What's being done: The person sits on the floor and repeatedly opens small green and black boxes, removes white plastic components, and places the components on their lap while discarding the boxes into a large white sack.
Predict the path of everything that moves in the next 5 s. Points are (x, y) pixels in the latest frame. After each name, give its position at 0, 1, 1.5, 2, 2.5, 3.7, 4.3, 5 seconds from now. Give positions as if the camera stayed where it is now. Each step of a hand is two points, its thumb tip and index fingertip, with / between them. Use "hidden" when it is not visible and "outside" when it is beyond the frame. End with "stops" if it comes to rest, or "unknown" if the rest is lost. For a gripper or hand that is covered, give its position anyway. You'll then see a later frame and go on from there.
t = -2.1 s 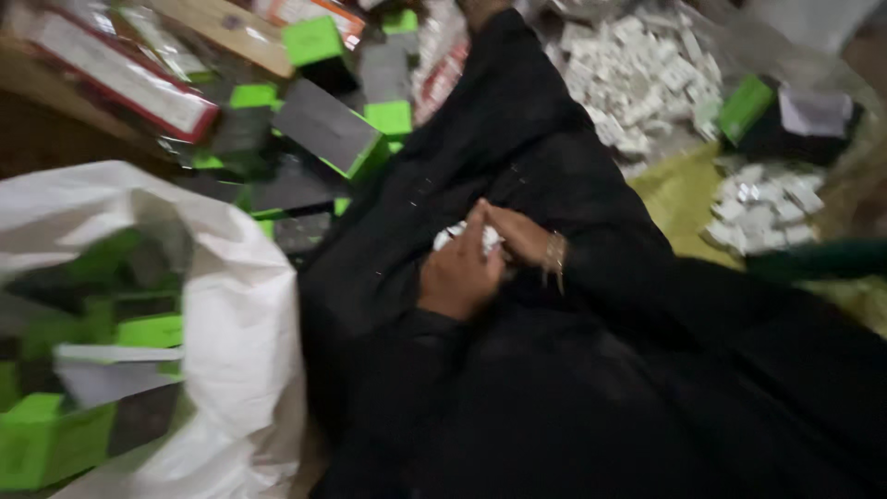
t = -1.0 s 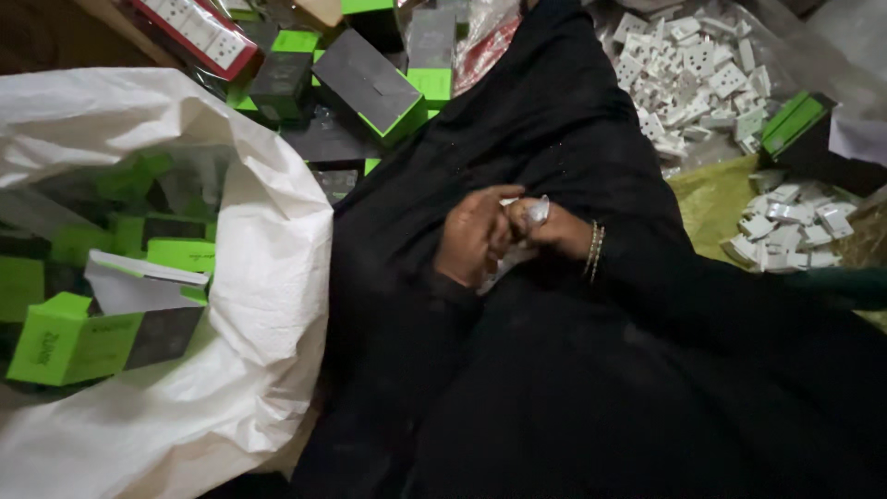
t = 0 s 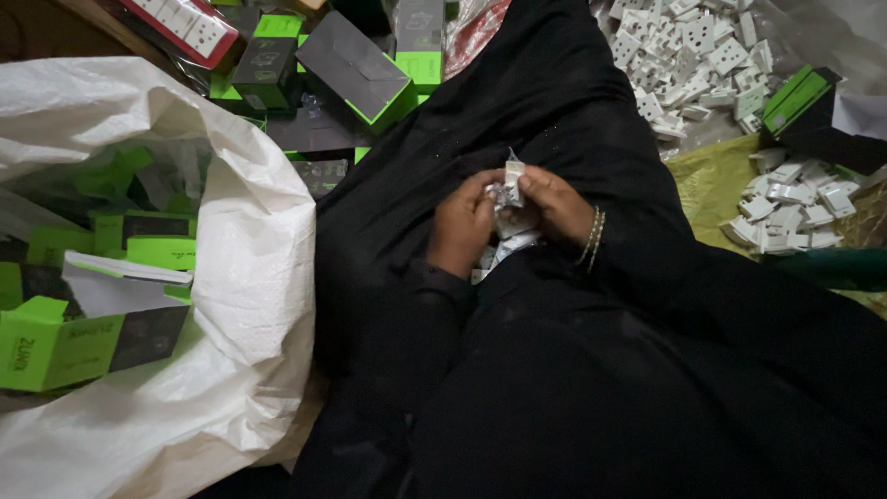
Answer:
white plastic switch: (513, 176) (516, 180) (520, 172) (513, 179) (536, 179) hidden hidden hidden
white plastic switch: hidden hidden hidden hidden hidden hidden (494, 219) (494, 242)
left hand: (493, 194)/(500, 176) (507, 209)/(497, 202) (490, 203)/(482, 198) (474, 202)/(471, 197) (557, 189)/(555, 173) (507, 219)/(500, 219) (508, 230)/(487, 211) (477, 217)/(479, 231)
right hand: (522, 176)/(497, 180) (510, 189)/(497, 190) (515, 180)/(504, 177) (506, 184)/(496, 180) (494, 196)/(484, 178) (502, 176)/(490, 187) (495, 229)/(479, 198) (505, 252)/(488, 236)

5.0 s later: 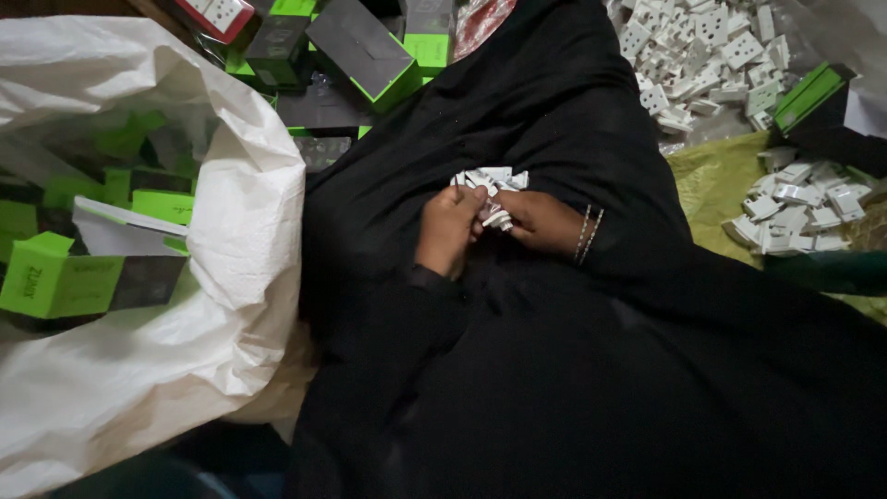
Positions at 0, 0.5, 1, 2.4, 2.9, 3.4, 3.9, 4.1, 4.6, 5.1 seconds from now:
white plastic switch: (498, 218) (498, 202) (570, 138) hidden hidden hidden hidden hidden hidden hidden
white plastic switch: hidden hidden hidden (512, 177) (534, 190) (531, 199) (538, 197) (530, 196) (523, 196) (497, 183)
left hand: (482, 192)/(484, 206) (483, 190)/(480, 182) (571, 150)/(555, 136) (501, 189)/(501, 185) (528, 219)/(494, 200) (539, 222)/(495, 211) (541, 220)/(513, 218) (541, 216)/(509, 215) (527, 204)/(505, 207) (503, 194)/(492, 155)
right hand: (508, 228)/(492, 212) (503, 214)/(495, 197) (498, 211)/(493, 197) (525, 161)/(505, 157) (532, 152)/(514, 174) (525, 160)/(514, 183) (530, 160)/(519, 184) (529, 157)/(521, 178) (528, 159)/(522, 175) (509, 183)/(494, 174)

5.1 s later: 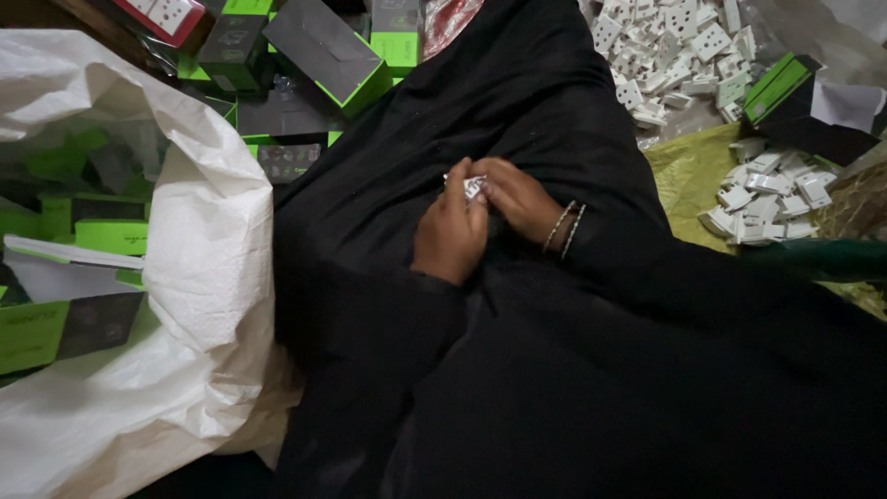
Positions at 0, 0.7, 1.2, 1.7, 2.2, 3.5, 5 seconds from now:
white plastic switch: (474, 187) (494, 189) (495, 195) (498, 171) (479, 180) (498, 168) hidden
left hand: (482, 199)/(467, 159) (494, 203)/(486, 185) (486, 212)/(484, 192) (499, 221)/(495, 219) (485, 195)/(471, 192) (476, 205)/(470, 202) unknown
right hand: (486, 186)/(471, 177) (486, 208)/(473, 195) (493, 216)/(474, 203) (504, 156)/(483, 178) (491, 180)/(467, 174) (508, 155)/(482, 158) (481, 207)/(475, 192)

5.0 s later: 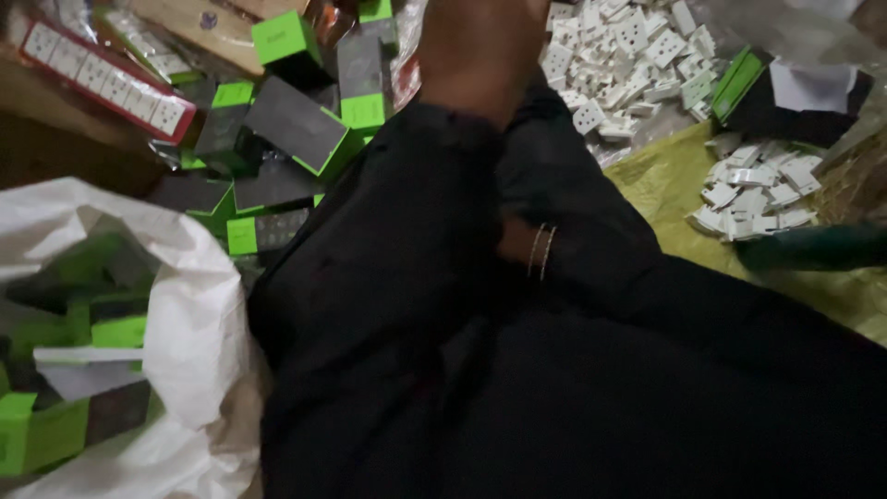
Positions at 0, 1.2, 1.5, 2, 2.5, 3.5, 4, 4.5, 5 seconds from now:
white plastic switch: hidden (447, 238) (444, 243) (439, 237) (489, 118) hidden hidden hidden hidden
clear plastic wrappers: hidden (464, 270) (455, 271) hidden hidden (469, 254) (75, 300) (93, 285) (85, 324)
open green and black box: (67, 424) (67, 424) (67, 424) (67, 424) (67, 424) (67, 424) (12, 426) outside (31, 425)
right hand: (469, 234)/(461, 220) (461, 251)/(446, 221) (456, 255)/(442, 235) (446, 256)/(459, 246) (467, 216)/(455, 203) (470, 209)/(428, 201) (459, 309)/(438, 292) (467, 333)/(448, 319) (432, 462)/(408, 458)

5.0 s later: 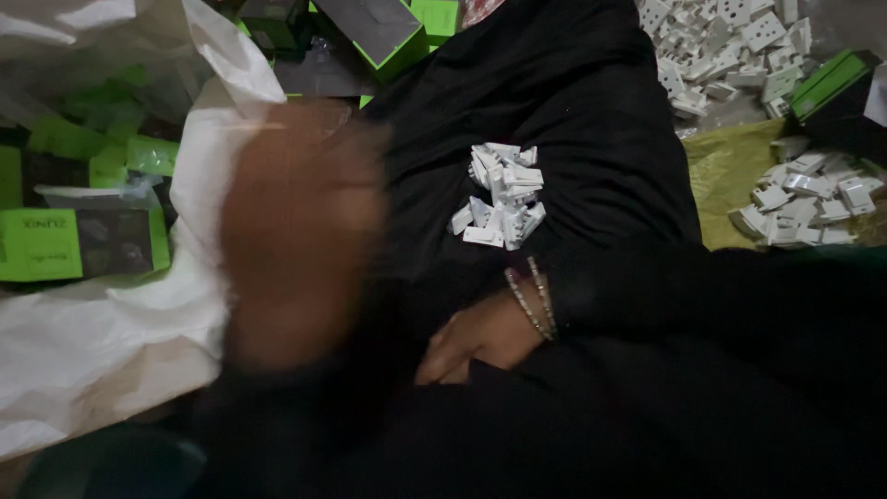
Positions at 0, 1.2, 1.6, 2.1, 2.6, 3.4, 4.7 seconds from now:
white plastic switch: hidden (510, 188) (514, 179) (537, 181) (543, 190) (539, 189) (522, 194)
left hand: (327, 184)/(308, 156) (509, 192)/(507, 175) (507, 185)/(509, 177) (503, 182)/(505, 173) (549, 216)/(501, 200) (553, 219)/(521, 219) (527, 202)/(519, 159)
right hand: (457, 394)/(427, 389) (517, 196)/(502, 164) (525, 185)/(517, 166) (538, 151)/(527, 158) (536, 153)/(524, 163) (539, 149)/(523, 164) (528, 173)/(513, 173)

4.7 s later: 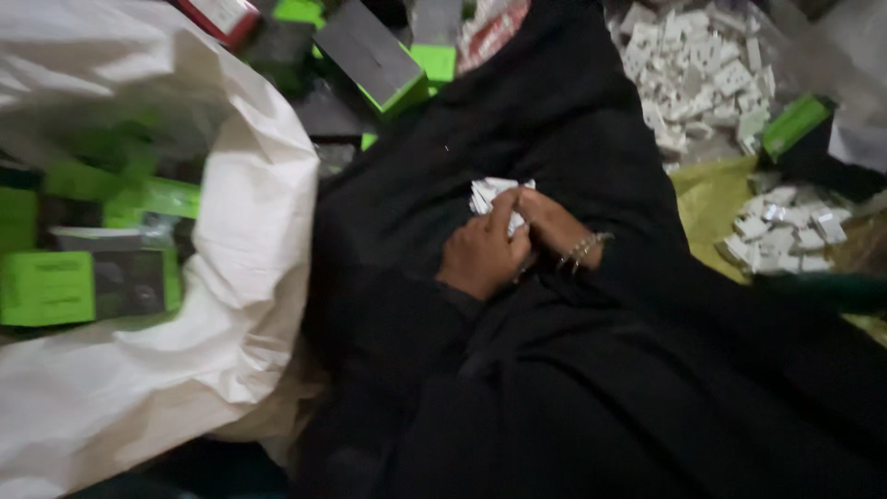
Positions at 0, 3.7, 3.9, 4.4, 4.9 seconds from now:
left hand: (522, 230)/(513, 189) (521, 229)/(509, 216) (519, 219)/(506, 202) (511, 206)/(507, 190) (522, 218)/(516, 189)
right hand: (521, 201)/(505, 200) outside outside (520, 212)/(508, 177) (512, 230)/(519, 221)

